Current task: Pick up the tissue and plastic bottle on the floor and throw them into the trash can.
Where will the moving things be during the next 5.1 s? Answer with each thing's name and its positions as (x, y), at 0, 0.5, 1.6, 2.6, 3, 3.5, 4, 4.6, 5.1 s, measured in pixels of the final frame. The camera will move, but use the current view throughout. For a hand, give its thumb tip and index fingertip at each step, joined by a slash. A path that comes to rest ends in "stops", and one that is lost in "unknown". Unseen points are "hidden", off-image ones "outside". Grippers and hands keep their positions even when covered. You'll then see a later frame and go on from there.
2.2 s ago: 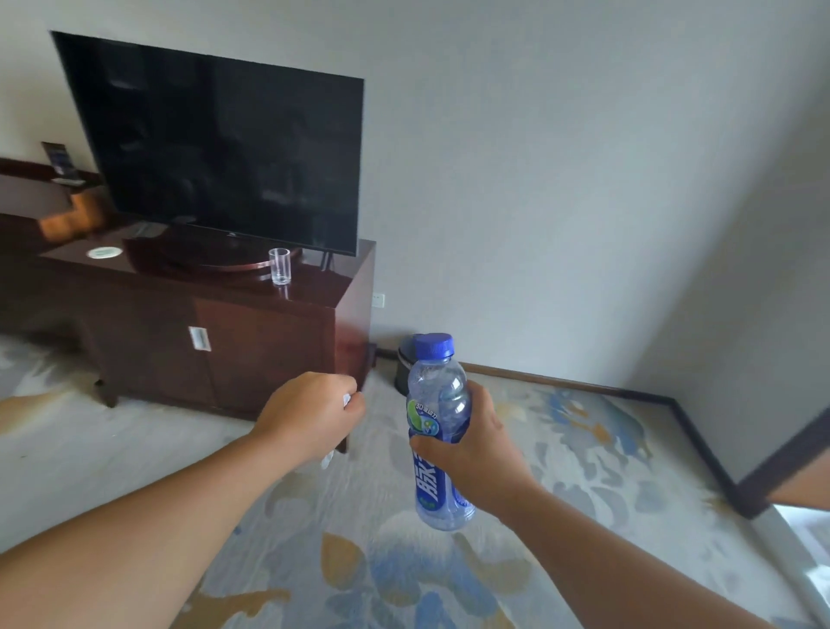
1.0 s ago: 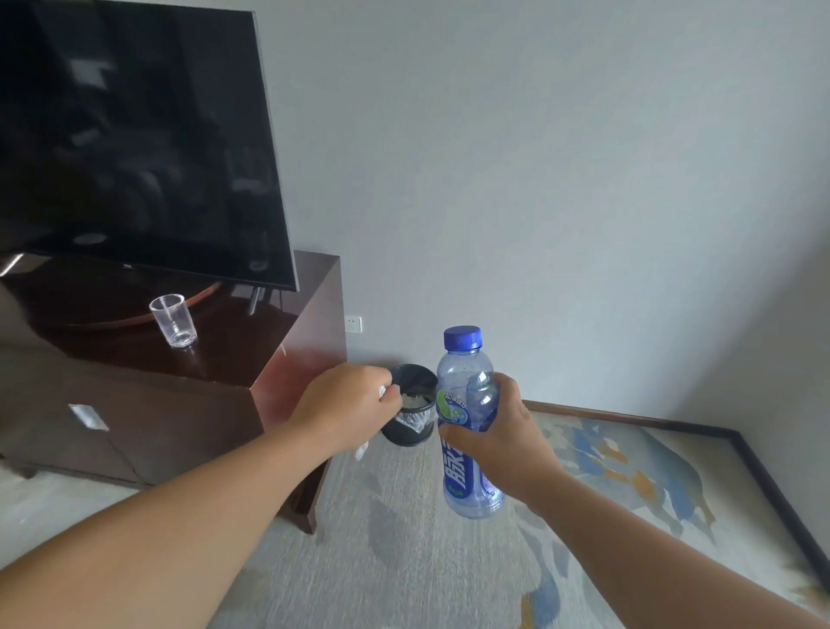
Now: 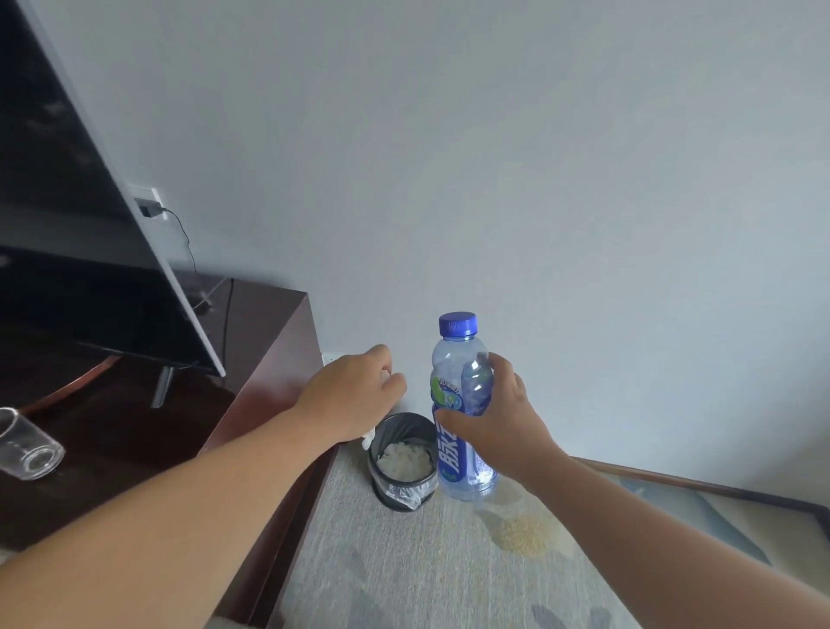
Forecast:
plastic bottle with dark blue cap and label: (463, 407) (452, 374) (426, 429) (407, 451) (407, 451) (407, 451) hidden hidden hidden
wad of white tissue: (377, 405) (396, 343) (395, 405) hidden hidden hidden hidden hidden hidden
left hand: (393, 370)/(380, 376) (386, 345)/(394, 331) (392, 407)/(391, 399) (401, 335)/(392, 325) (385, 273)/(370, 265) (222, 386)/(194, 364) outside unknown
right hand: (439, 409)/(476, 352) (437, 353)/(459, 317) (416, 401)/(423, 378) (419, 324)/(418, 314) (399, 270)/(394, 256) (267, 363)/(257, 330) outside unknown

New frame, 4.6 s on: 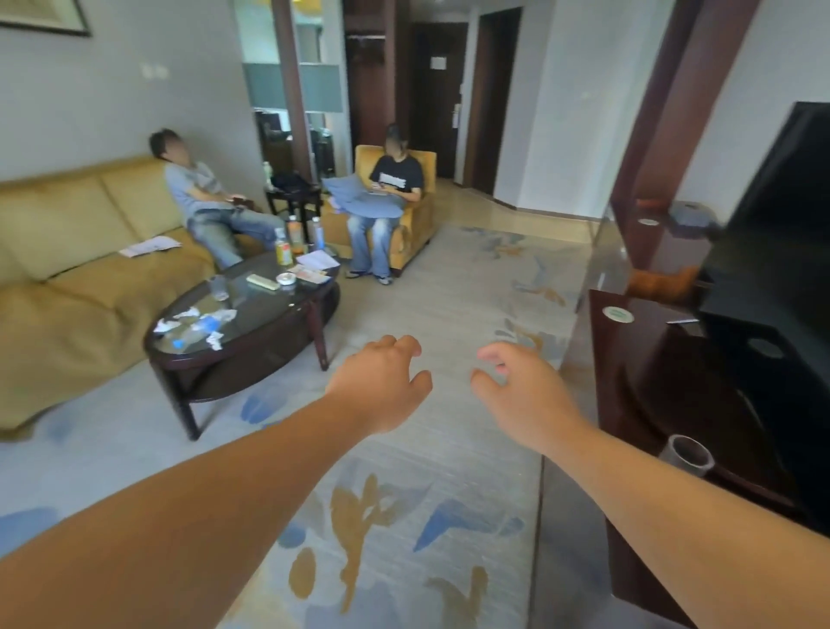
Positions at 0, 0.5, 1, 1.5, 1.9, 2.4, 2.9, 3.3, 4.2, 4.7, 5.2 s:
clear water bottle with light blue label: (202, 329) (202, 329) (202, 329) (202, 329) (202, 329) (202, 329) (202, 329) (202, 329) (202, 329) (210, 314) (217, 283)
left hand: (426, 364)/(418, 342) (238, 298)/(237, 289) (203, 278)/(200, 275) (178, 255)/(171, 255) (145, 253)/(138, 253) (132, 249)/(127, 251) (152, 249)/(149, 253) (162, 272)/(160, 276) (167, 311)/(168, 314) (167, 315)/(166, 313) (174, 325)/(174, 320)
right hand: (470, 366)/(474, 347) (284, 295)/(291, 285) (240, 267)/(242, 262) (220, 243)/(219, 241) (184, 239)/(183, 237) (163, 237)/(164, 236) (178, 240)/(179, 240) (185, 267)/(187, 268) (198, 315)/(229, 315) (204, 308)/(223, 310) (210, 287)/(222, 279)

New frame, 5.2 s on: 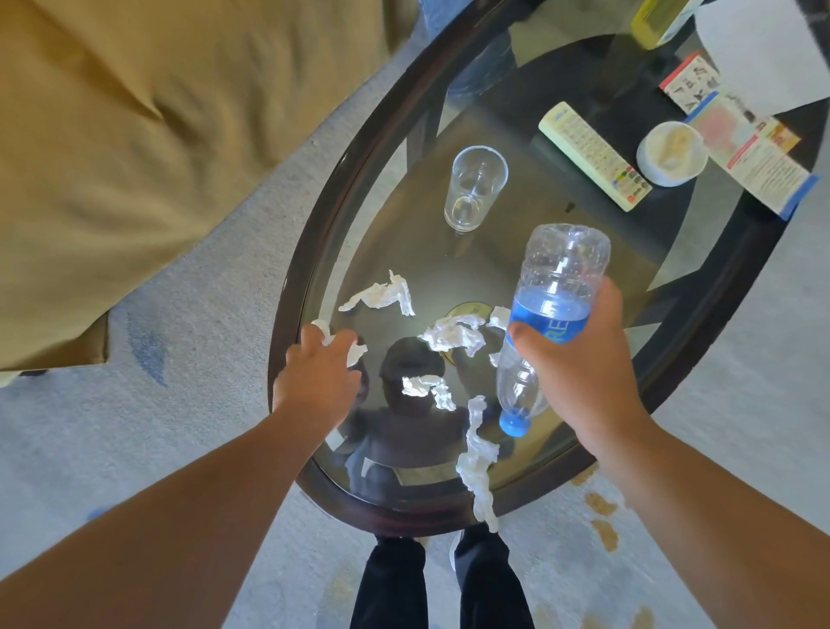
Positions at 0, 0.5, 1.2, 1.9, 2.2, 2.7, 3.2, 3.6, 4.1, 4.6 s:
clear water bottle with light blue label: (550, 320) (577, 348) (603, 360) (623, 374) (637, 388) (626, 411) (638, 416) (681, 423) (658, 422) (646, 425)
crumpled white tissue: (340, 342) (377, 328) hidden hidden hidden hidden hidden hidden hidden hidden
bent crumpled white tissue: (381, 294) (381, 294) (387, 298) (382, 343) hidden hidden hidden hidden hidden hidden
small crumpled white tissue: (428, 388) (428, 388) (428, 388) (428, 388) (428, 388) (440, 395) (433, 403) (472, 461) hidden hidden
left hand: (353, 365)/(350, 335) (363, 328)/(374, 311) (383, 318)/(397, 301) (375, 344)/(393, 353) (436, 384)/(436, 382) (446, 397)/(436, 376) (425, 401)/(430, 401) (492, 450)/(482, 464) (489, 467)/(503, 431) (473, 469)/(479, 458)
right hand: (515, 324)/(564, 274) (536, 349)/(592, 293) (562, 363)/(618, 309) (576, 376)/(633, 307) (589, 391)/(645, 320) (584, 413)/(630, 351) (595, 417)/(646, 349) (625, 419)/(688, 347) (610, 422)/(664, 355) (604, 426)/(650, 364)

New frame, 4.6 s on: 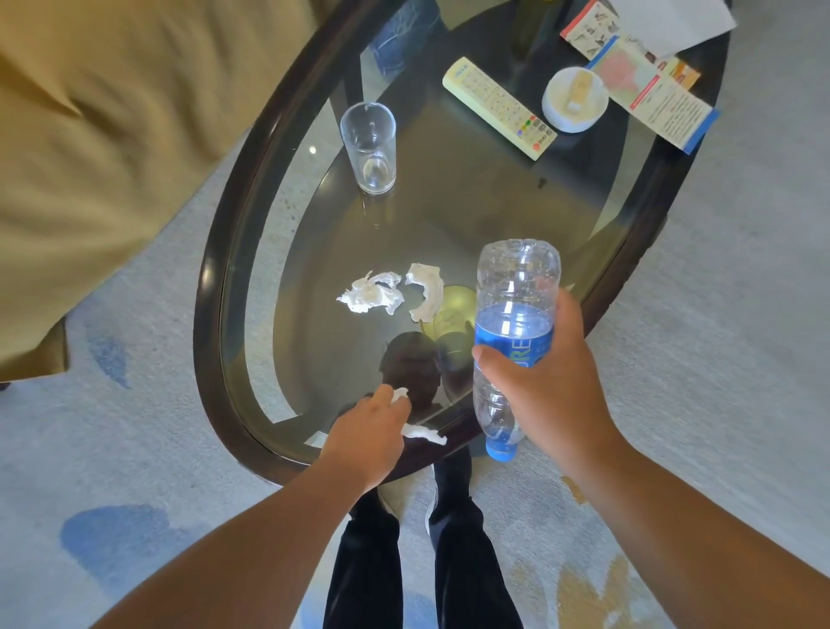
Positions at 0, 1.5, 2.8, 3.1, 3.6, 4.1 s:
clear water bottle with light blue label: (514, 342) (521, 303) (556, 274) (552, 266) (757, 110) hidden
curved white tissue: (427, 291) (427, 291) (433, 294) (436, 300) (490, 203) hidden
left hand: (398, 420)/(404, 409) (366, 310)/(369, 283) (427, 312)/(437, 288) (430, 301)/(429, 291) (494, 207)/(480, 217) unknown
right hand: (479, 349)/(521, 286) (485, 307)/(529, 245) (521, 278)/(567, 217) (516, 270)/(560, 210) (668, 123)/outside unknown

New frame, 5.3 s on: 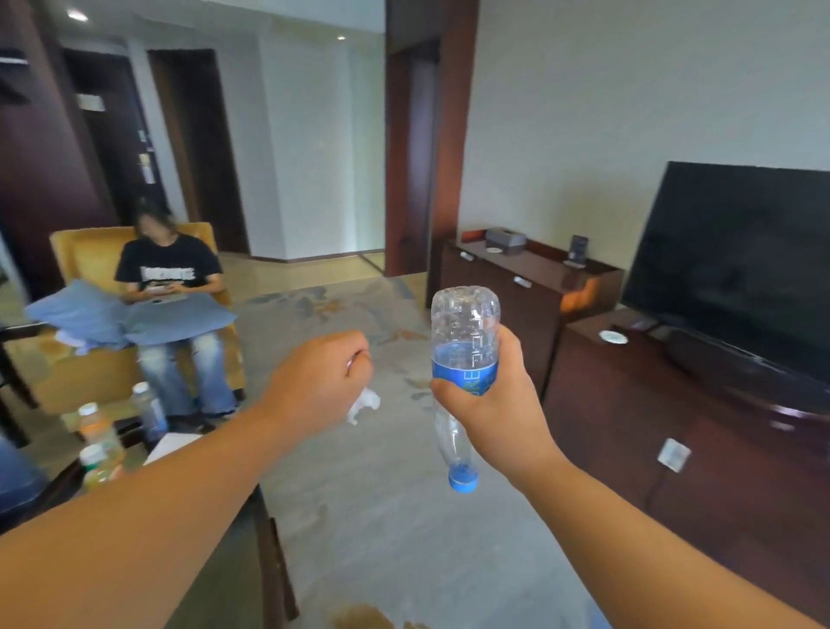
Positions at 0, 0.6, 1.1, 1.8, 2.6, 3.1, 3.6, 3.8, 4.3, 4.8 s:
clear water bottle with light blue label: (464, 381) outside outside outside outside outside outside outside outside outside
curved white tissue: (362, 402) (763, 432) outside outside outside outside outside outside outside outside
left hand: (359, 352)/(354, 370) (775, 376)/(764, 394) outside outside outside outside outside outside outside outside
right hand: (435, 385)/(466, 327) outside outside outside outside outside outside outside outside outside

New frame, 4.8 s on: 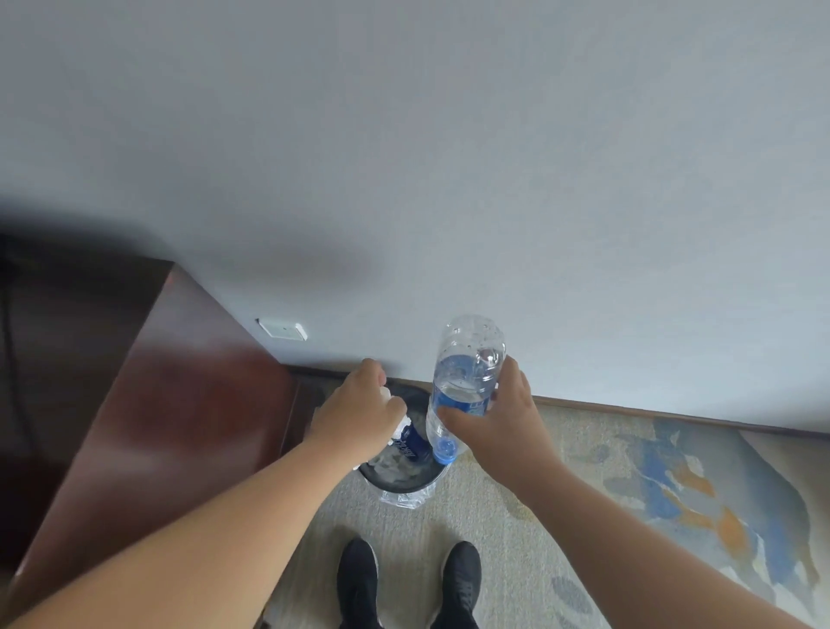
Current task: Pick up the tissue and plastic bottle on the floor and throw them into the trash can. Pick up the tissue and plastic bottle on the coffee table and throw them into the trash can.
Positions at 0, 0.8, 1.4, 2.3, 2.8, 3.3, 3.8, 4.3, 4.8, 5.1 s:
clear water bottle with light blue label: (462, 386) (416, 425) (435, 450) (435, 450) (435, 450) hidden hidden hidden hidden hidden
curved white tissue: (394, 415) (387, 437) hidden hidden hidden hidden hidden hidden hidden hidden
left hand: (390, 395)/(382, 385) (392, 425)/(376, 417) (396, 393)/(373, 373) unknown
right hand: (441, 405)/(471, 362) (418, 439)/(433, 402) (442, 374)/(447, 332) unknown

